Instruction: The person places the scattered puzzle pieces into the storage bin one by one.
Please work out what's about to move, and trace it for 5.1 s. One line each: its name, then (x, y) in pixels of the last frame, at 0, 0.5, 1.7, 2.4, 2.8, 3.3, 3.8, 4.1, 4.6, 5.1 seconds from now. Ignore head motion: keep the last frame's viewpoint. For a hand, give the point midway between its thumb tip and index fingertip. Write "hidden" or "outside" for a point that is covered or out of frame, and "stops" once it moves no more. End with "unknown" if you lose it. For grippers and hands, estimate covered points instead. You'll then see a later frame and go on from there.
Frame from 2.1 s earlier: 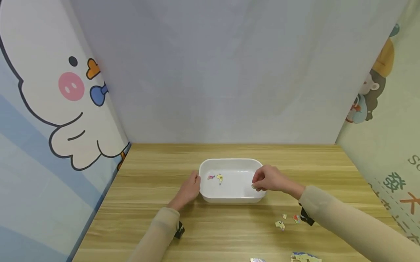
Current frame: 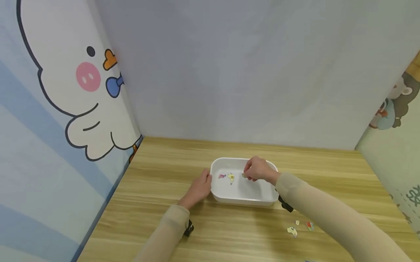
right hand: (240, 172) (237, 173) (236, 174) (238, 173) (240, 171) (252, 174) (268, 176) (276, 180) (282, 192) (293, 208)

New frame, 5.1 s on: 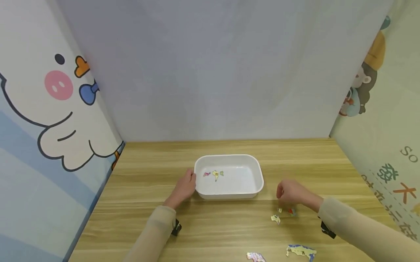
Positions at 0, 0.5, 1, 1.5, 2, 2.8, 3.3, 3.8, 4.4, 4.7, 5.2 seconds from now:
tiny cream puzzle piece: (280, 210) (280, 210) (281, 210) (281, 210) (280, 209) (280, 203) (278, 195) (265, 177) (247, 166) (241, 168) (233, 165)
right hand: (274, 197) (277, 203) (274, 205) (275, 204) (274, 204) (275, 198) (272, 191) (261, 174) (244, 163) (238, 165) (232, 163)

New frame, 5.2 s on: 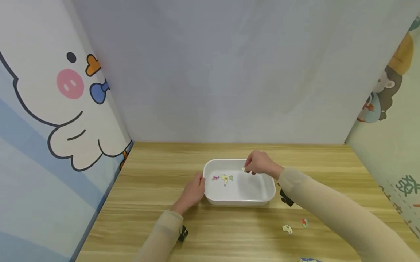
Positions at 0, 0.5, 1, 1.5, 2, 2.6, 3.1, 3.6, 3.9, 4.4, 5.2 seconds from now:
tiny cream puzzle piece: (243, 170) (242, 175) (240, 177) stops
right hand: (242, 167) (239, 172) (238, 172) (239, 173) (237, 173) (236, 173) (238, 172) (240, 173) (244, 173) (254, 175) (276, 181)

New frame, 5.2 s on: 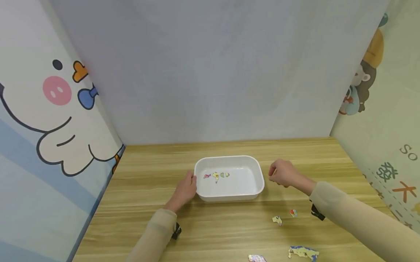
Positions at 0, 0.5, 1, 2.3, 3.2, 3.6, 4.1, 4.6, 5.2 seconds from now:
red and blue puzzle piece: (293, 213) (293, 213) (293, 213) (293, 212) (291, 212) (291, 209) (284, 195) (279, 184) (269, 174)
right hand: (264, 175) (274, 183) (284, 198) (285, 209) (283, 208) (283, 204) (277, 190) (272, 179) (263, 171)

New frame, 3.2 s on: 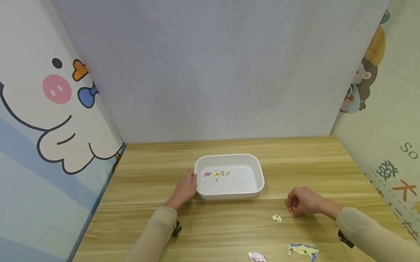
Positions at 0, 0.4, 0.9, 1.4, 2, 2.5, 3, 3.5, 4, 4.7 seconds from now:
red and blue puzzle piece: (292, 210) (292, 208) (285, 194) (279, 182) (269, 173) (257, 167) (248, 165) (242, 165) (237, 165) (233, 170)
right hand: (284, 207) (283, 202) (277, 189) (273, 177) (263, 169) (253, 165) (244, 162) (239, 162) (234, 162) (231, 167)

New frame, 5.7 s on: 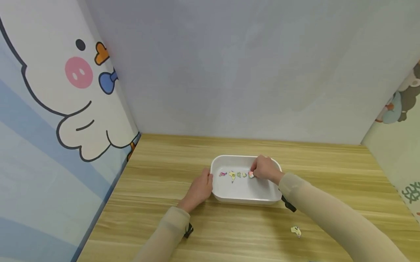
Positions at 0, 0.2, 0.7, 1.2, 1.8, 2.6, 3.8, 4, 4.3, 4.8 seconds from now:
right hand: (248, 170) (247, 171) (248, 171) (249, 169) (258, 166) (274, 173) (289, 208) (289, 214) (289, 220) (290, 222)

